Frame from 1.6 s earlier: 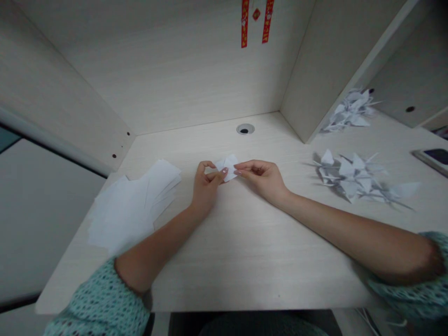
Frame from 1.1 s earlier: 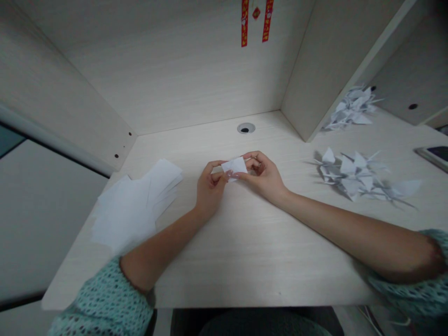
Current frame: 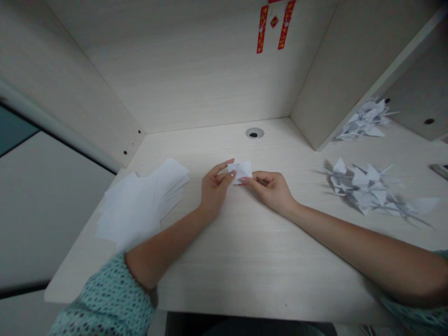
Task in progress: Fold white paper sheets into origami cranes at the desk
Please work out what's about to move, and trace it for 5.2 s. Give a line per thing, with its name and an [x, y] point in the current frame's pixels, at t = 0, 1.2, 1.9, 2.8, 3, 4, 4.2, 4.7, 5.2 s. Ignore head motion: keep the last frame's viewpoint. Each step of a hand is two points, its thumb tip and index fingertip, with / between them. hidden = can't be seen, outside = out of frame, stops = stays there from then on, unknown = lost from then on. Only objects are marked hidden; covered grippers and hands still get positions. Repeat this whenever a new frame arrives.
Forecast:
left hand: [237, 173]/[233, 160] [234, 172]/[234, 175] [237, 172]/[236, 170] [244, 178]/[240, 167] [243, 178]/[241, 168] [238, 173]/[238, 171] stops
right hand: [242, 180]/[241, 185] [243, 177]/[241, 177] [248, 173]/[243, 169] [250, 175]/[247, 168] [248, 176]/[246, 168] [248, 176]/[246, 174] stops

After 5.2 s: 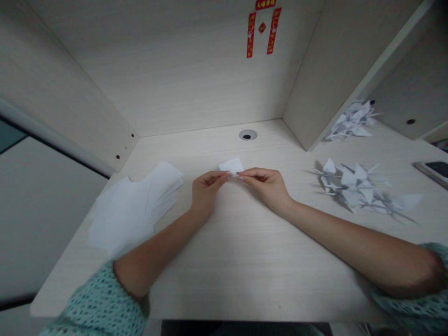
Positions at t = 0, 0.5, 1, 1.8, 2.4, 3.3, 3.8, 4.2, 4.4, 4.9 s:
left hand: [232, 176]/[229, 173] [230, 176]/[228, 174] [231, 177]/[228, 175] [230, 175]/[229, 174] [230, 175]/[227, 173] [228, 174]/[225, 173] [229, 176]/[225, 176] [230, 175]/[218, 177] [234, 178]/[222, 179] [230, 174]/[219, 171]
right hand: [239, 178]/[239, 176] [239, 178]/[238, 175] [239, 177]/[238, 174] [239, 178]/[238, 175] [238, 178]/[239, 174] [237, 179]/[238, 176] [238, 179]/[238, 174] [238, 178]/[243, 171] stops

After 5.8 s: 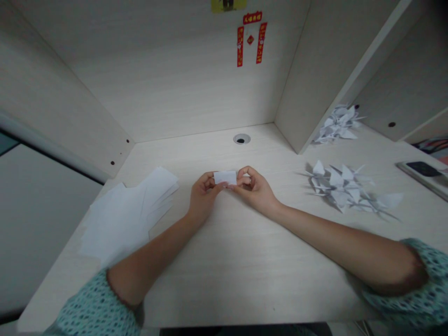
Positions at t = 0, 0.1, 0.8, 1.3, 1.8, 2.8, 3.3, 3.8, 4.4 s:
left hand: [226, 183]/[223, 177] [227, 183]/[223, 176] [226, 181]/[225, 189] [224, 178]/[222, 188] [229, 184]/[228, 187] [225, 180]/[226, 174] [226, 182]/[225, 179] [225, 180]/[223, 173] [223, 180]/[223, 172]
right hand: [229, 186]/[239, 180] [229, 186]/[239, 181] [228, 187]/[240, 189] [229, 188]/[238, 185] [232, 184]/[226, 180] [232, 183]/[229, 182] [233, 181]/[232, 181] stops

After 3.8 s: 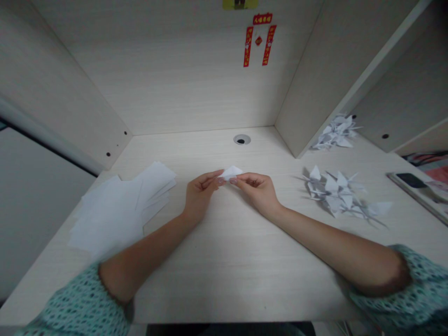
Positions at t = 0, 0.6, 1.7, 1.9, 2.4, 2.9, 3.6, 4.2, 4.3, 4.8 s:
small folded white origami paper: [231, 174] [231, 174] [231, 175] [231, 177] [232, 181] [235, 182] [237, 184] [237, 184] [234, 182] [239, 179]
left hand: [224, 179]/[223, 172] [223, 179]/[222, 171] [229, 182]/[228, 175] [232, 186]/[230, 178] [233, 189]/[233, 182] [232, 189]/[234, 186] [232, 188]/[232, 193] [233, 191]/[231, 195] [232, 189]/[231, 193] [234, 187]/[233, 197]
right hand: [232, 181]/[231, 180] [232, 180]/[232, 178] [233, 180]/[240, 179] [233, 180]/[250, 182] [232, 184]/[239, 175] [230, 183]/[231, 185] [232, 183]/[233, 185] [232, 182]/[230, 183] [231, 182]/[231, 182] [236, 176]/[240, 187]

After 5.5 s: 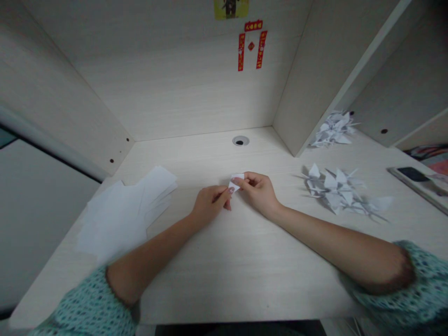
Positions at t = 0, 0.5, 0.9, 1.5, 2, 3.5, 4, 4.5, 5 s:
small folded white origami paper: [236, 182] [231, 190] [227, 185] [232, 180] [229, 182] [224, 177] stops
left hand: [233, 189]/[229, 209] [227, 183]/[227, 197] [221, 179]/[223, 195] [226, 182]/[229, 192] [224, 180]/[231, 191] [217, 175]/[225, 185] [225, 184]/[219, 167] [228, 185]/[220, 169] [230, 187]/[222, 170]
right hand: [233, 178]/[239, 189] [232, 182]/[225, 178] [226, 192]/[224, 180] [238, 177]/[236, 170] [239, 181]/[226, 180] [232, 186]/[227, 186] [229, 189]/[228, 188] [229, 188]/[227, 188] [230, 188]/[232, 190]

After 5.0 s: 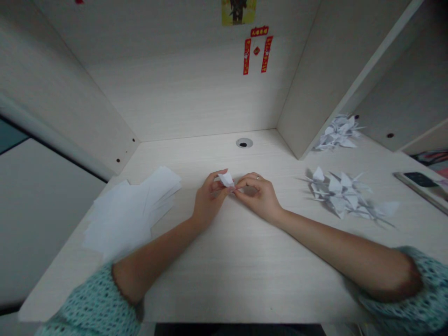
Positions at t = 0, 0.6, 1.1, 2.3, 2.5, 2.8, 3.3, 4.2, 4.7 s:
small folded white origami paper: [226, 180] [228, 181] [235, 189] [230, 181] [230, 180] [226, 178] [228, 182] stops
left hand: [234, 188]/[226, 172] [232, 187]/[226, 173] [241, 196]/[238, 187] [230, 188]/[220, 167] [229, 187]/[221, 167] [227, 185]/[218, 167] [230, 188]/[226, 170] [224, 183]/[226, 173] [224, 183]/[227, 173]
right hand: [234, 189]/[236, 192] [237, 184]/[237, 186] [240, 190]/[233, 178] [241, 183]/[233, 175] [242, 184]/[232, 174] [241, 189]/[229, 172] [235, 188]/[229, 178] [238, 188]/[226, 179] [236, 191]/[226, 181]

